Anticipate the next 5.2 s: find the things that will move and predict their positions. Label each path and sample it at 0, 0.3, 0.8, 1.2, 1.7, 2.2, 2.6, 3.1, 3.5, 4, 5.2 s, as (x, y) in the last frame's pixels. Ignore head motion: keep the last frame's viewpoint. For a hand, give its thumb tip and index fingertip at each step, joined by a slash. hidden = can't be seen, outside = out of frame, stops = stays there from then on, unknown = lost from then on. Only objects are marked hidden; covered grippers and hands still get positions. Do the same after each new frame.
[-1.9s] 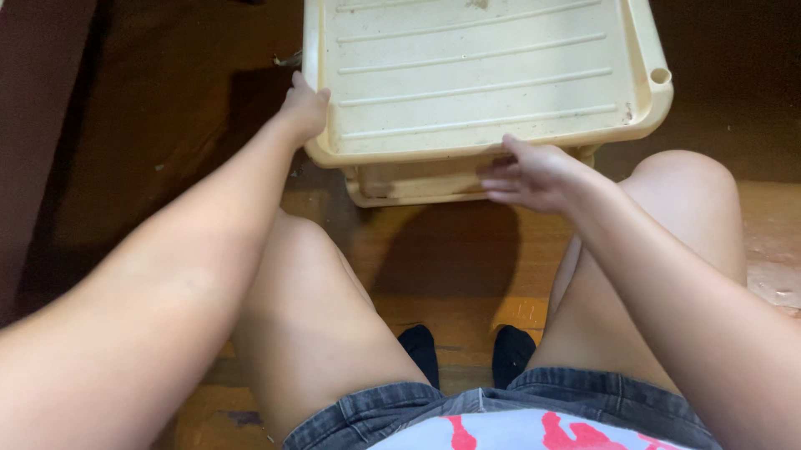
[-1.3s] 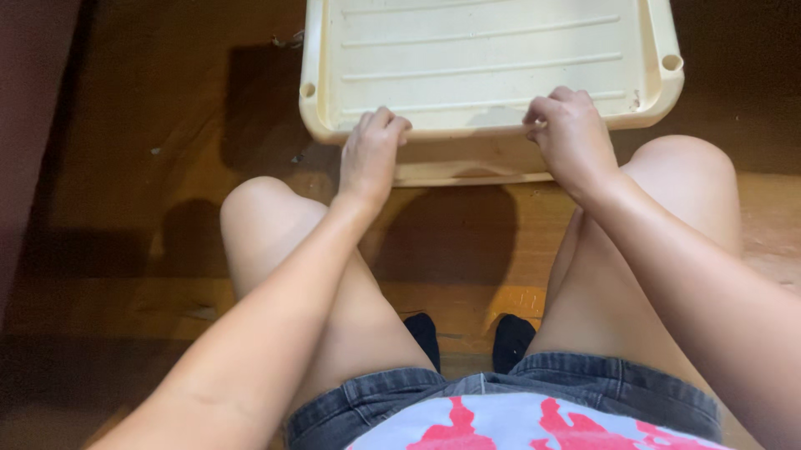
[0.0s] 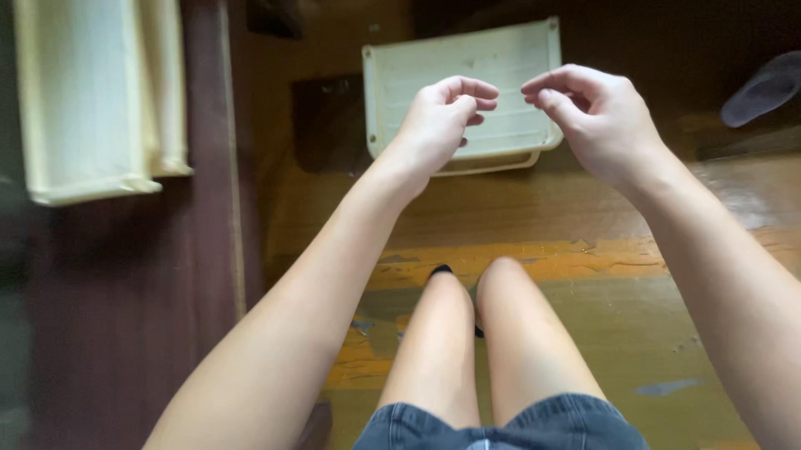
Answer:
left hand: (469, 103)/(493, 97) (588, 126)/(647, 118) unknown
right hand: (541, 97)/(526, 91) outside/(797, 74) unknown

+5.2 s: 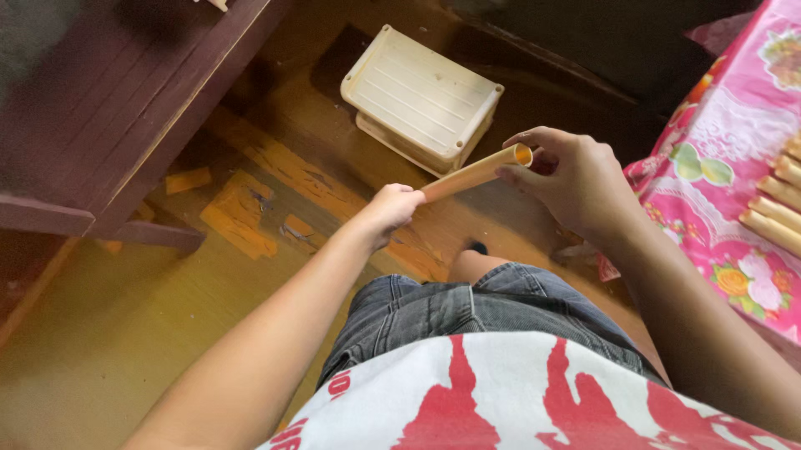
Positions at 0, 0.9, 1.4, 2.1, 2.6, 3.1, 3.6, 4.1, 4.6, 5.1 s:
cream plastic tube: (469, 176) (425, 69) (388, 64) (436, 92) (449, 117) (450, 121) (445, 122) (439, 129) (450, 128) (450, 128)
left hand: (426, 200)/(428, 203) (435, 119)/(445, 106) (396, 113)/(422, 105) (437, 125)/(448, 124) (446, 144)/(464, 134) (446, 146)/(461, 138) (441, 141)/(446, 133) (437, 146)/(446, 142) (432, 137)/(440, 134) (421, 59)/(439, 56)
right hand: (504, 176)/(514, 146) (431, 106)/(435, 89) (404, 95)/(418, 84) (441, 113)/(459, 108) (453, 135)/(463, 129) (452, 135)/(462, 129) (452, 131)/(459, 126) (445, 138)/(456, 148) (455, 129)/(470, 145) (491, 87)/(486, 79)

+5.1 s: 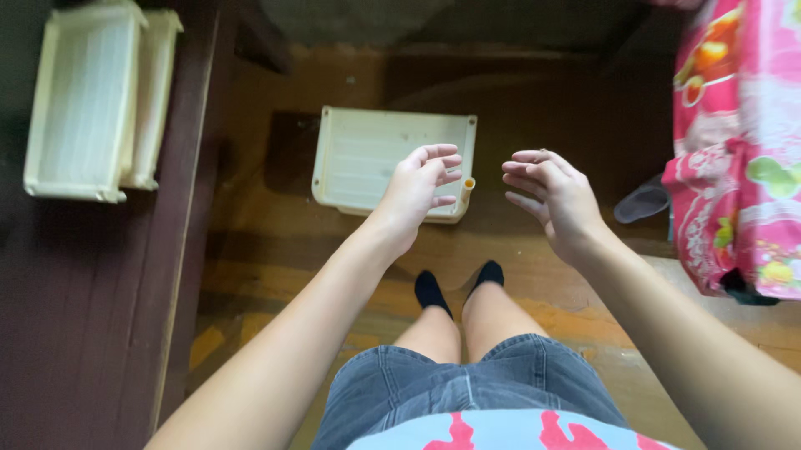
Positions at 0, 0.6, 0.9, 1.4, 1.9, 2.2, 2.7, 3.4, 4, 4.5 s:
left hand: (440, 168)/(453, 151) (566, 144)/(614, 118) (695, 164)/(752, 139) outside outside outside outside outside/(783, 144) outside outside
right hand: (536, 169)/(520, 158) outside/(795, 144) outside outside outside outside outside outside outside outside

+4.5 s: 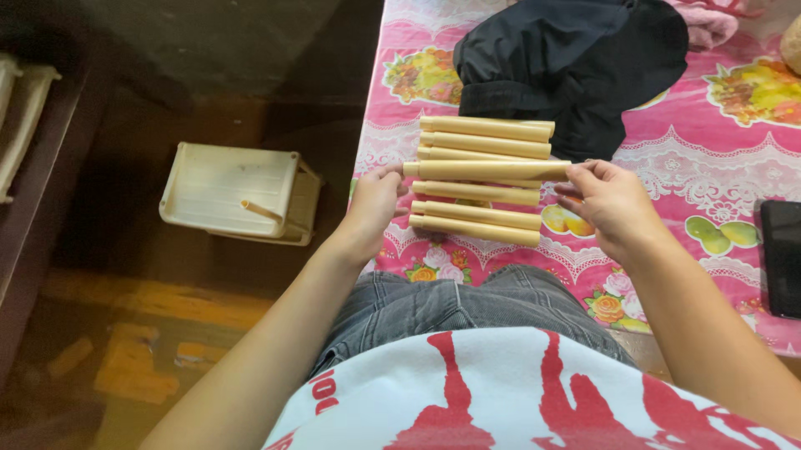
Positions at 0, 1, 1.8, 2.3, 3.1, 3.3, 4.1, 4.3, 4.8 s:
cream plastic tube: (486, 170) (299, 262) (113, 322) (45, 282) outside outside (37, 229) (68, 229) (175, 223)
left hand: (395, 177)/(411, 167) (232, 303)/(247, 284) (93, 383)/(107, 362) (18, 348)/(36, 327) outside/(0, 252) outside/(21, 253) (71, 249)/(97, 227) (83, 250)/(108, 225) (180, 236)/(193, 220)
right hand: (571, 168)/(562, 175) (367, 224)/(371, 229) (147, 264)/(159, 253) (80, 231)/(90, 219) (28, 229)/(40, 239) outside/(14, 234) outside/(9, 221) (49, 233)/(65, 220) (168, 225)/(173, 214)

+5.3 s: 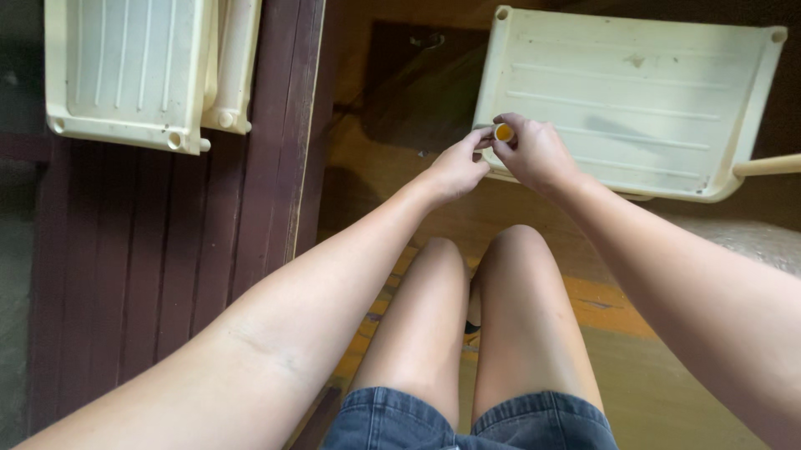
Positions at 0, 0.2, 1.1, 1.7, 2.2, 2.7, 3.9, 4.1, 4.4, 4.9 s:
cream plastic tube: (497, 135) (493, 133) (477, 126) (484, 129) (542, 202) stops
left hand: (485, 165)/(494, 129) (480, 163)/(490, 125) (473, 149)/(475, 115) (482, 141)/(475, 103) (570, 249)/(635, 173) unknown
right hand: (499, 143)/(500, 122) (490, 136)/(498, 123) (485, 129)/(487, 116) (508, 145)/(518, 128) outside unknown

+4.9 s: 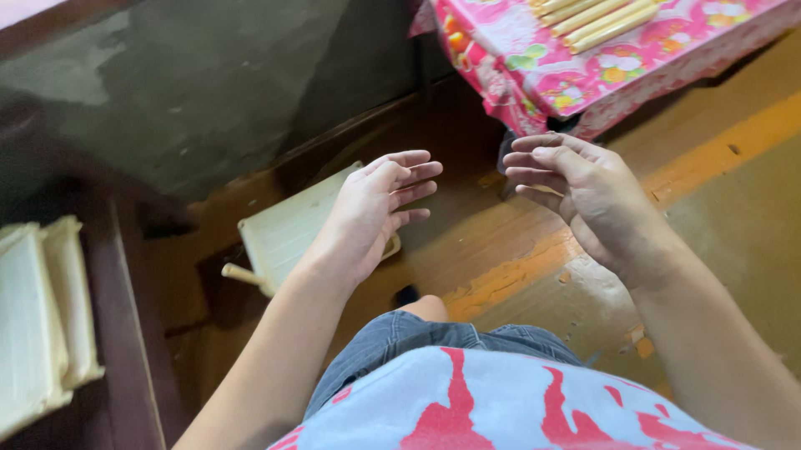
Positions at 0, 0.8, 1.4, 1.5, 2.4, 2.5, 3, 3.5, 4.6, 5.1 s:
cream plastic tube: (615, 29) (615, 29) (615, 29) (615, 29) (615, 29) (615, 29) (615, 29) (649, 25) (657, 16) outside
left hand: (402, 171)/(426, 155) (551, 27)/(571, 22) (593, 32)/(603, 26) (592, 31)/(601, 27) (573, 21)/(580, 21) (567, 40)/(574, 41) (548, 96)/(547, 104) (554, 102)/(548, 114) (547, 104)/(547, 113) (545, 93)/(524, 102)
right hand: (543, 151)/(520, 144) (663, 28)/(637, 30) outside outside/(666, 1) (669, 17)/(650, 25) (660, 31)/(643, 37) (637, 74)/(631, 80) (627, 80)/(619, 87) (635, 67)/(624, 78) (639, 28)/(629, 39)

